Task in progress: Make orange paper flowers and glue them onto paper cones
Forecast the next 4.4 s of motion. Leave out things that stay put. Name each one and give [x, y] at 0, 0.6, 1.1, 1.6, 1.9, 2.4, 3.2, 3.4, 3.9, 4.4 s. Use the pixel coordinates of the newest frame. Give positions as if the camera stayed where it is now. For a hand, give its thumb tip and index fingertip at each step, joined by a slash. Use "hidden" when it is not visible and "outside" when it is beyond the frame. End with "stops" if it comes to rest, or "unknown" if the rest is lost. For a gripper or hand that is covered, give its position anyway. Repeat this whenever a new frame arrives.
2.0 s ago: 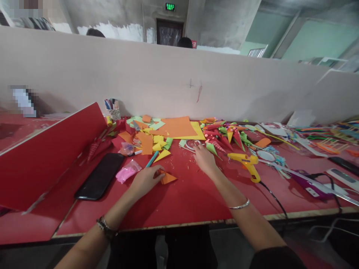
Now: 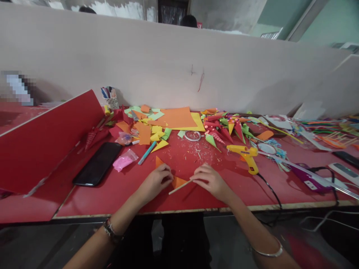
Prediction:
left hand: [172, 179]/[173, 182] [179, 186]/[176, 184] [175, 187]/[176, 187] [175, 183]/[176, 183] [174, 186]/[175, 188] [170, 185]/[174, 186] [170, 184]/[172, 184] [170, 190]/[172, 189] [170, 188]/[176, 184] [171, 185]/[171, 185]
right hand: [193, 180]/[189, 180] [185, 186]/[185, 186] [183, 186]/[181, 187] [184, 186]/[179, 185] [182, 187]/[180, 190] [180, 182]/[179, 184] [181, 187]/[182, 190] [181, 187]/[181, 189] [182, 187]/[181, 189] [182, 184]/[182, 186]

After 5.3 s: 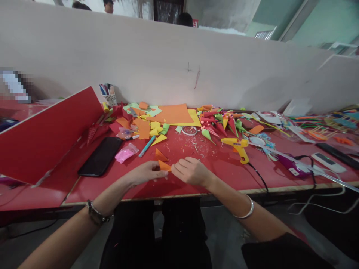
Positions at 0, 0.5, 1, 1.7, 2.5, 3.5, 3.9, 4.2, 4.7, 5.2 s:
thin wooden stick: [171, 170] hidden hidden [159, 177] [165, 176] [164, 169] [163, 177] [163, 171] [188, 138] [177, 152]
orange paper triangle: [164, 166] [165, 166] [164, 168] [160, 177] [164, 176] hidden hidden [162, 170] [187, 134] [182, 137]
left hand: [170, 172]/[168, 175] [163, 169]/[163, 176] [161, 171]/[161, 174] [162, 174]/[161, 184] [163, 179]/[161, 176] [159, 170]/[157, 172] [156, 177]/[160, 176] [155, 171]/[160, 167] [154, 155]/[152, 141] [164, 155]/[161, 161]
right hand: [176, 170]/[173, 170] [169, 170]/[171, 170] [166, 171]/[170, 178] [169, 175]/[170, 174] [165, 174]/[173, 182] [164, 169]/[169, 175] [162, 177]/[170, 184] [163, 170]/[165, 179] [190, 148]/[193, 133] [189, 153]/[185, 154]

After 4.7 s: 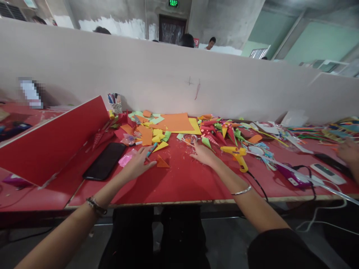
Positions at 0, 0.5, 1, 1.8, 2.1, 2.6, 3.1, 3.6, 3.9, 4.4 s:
thin wooden stick: [190, 145] [179, 158] [174, 176] [176, 175] [180, 173] [180, 174] [179, 170] [181, 171] [181, 172] [169, 173]
orange paper triangle: [162, 162] [168, 164] [170, 174] [170, 173] [170, 174] [167, 174] [167, 170] [168, 170] [169, 171] [164, 170]
left hand: [156, 161]/[154, 147] [166, 161]/[163, 167] [165, 171]/[162, 171] [169, 177]/[169, 176] [168, 178]/[168, 177] [167, 175]/[165, 177] [165, 176]/[167, 176] [163, 173]/[164, 174] [163, 173]/[164, 175] [166, 173]/[165, 168]
right hand: [191, 155]/[194, 140] [190, 160]/[186, 160] [180, 176]/[176, 172] [172, 177]/[170, 174] [172, 176]/[173, 178] [172, 174]/[172, 176] [172, 171]/[171, 172] [173, 173]/[172, 173] [171, 174]/[172, 173] [173, 173]/[176, 175]

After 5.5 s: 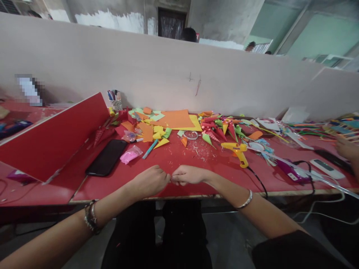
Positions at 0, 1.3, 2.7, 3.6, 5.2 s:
thin wooden stick: hidden hidden [177, 168] [178, 146] [170, 148]
left hand: [166, 180]/[163, 183] [171, 177]/[160, 186] [166, 168]/[160, 168] [164, 163]/[163, 156] [142, 158]/[142, 148]
right hand: [171, 179]/[178, 187] [175, 175]/[174, 176] [173, 172]/[178, 177] [186, 150]/[182, 152] [178, 149]/[175, 151]

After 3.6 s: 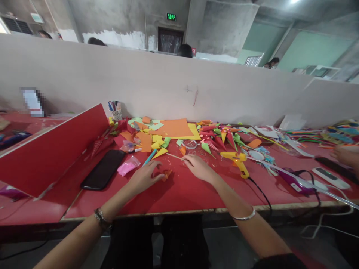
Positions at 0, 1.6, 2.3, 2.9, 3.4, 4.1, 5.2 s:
thin wooden stick: [177, 157] [169, 159] [154, 134] [144, 151] stops
orange paper triangle: [167, 174] [169, 179] [169, 162] [168, 151] [167, 153] [170, 149] [167, 153]
left hand: [163, 175]/[162, 168] [140, 170]/[141, 160] unknown
right hand: [185, 161]/[181, 163] [177, 160]/[174, 162] [161, 140]/[155, 134] [171, 155]/[170, 147] [169, 155]/[167, 151] [174, 153]/[172, 153] [172, 155]/[171, 149]

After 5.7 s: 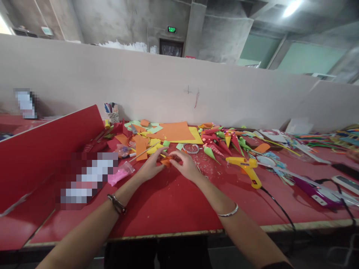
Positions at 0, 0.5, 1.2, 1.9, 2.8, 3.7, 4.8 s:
orange paper triangle: [165, 161] [166, 157] [169, 153] [167, 153] [166, 155] [168, 155] [165, 152]
yellow hot glue gun: [246, 167] [246, 167] [246, 167] [246, 167] [246, 167] [244, 168] [193, 136]
left hand: [165, 164]/[169, 149] [162, 157]/[161, 142] [161, 155]/[162, 153] [165, 158]/[163, 154] [161, 157]/[162, 155] [164, 156]/[162, 162] [161, 154]/[163, 155]
right hand: [171, 160]/[168, 156] [175, 158]/[174, 157] [174, 159]/[175, 156] [172, 159]/[172, 160] [169, 163]/[168, 164] [248, 177]/[251, 175] [189, 148]/[199, 139]

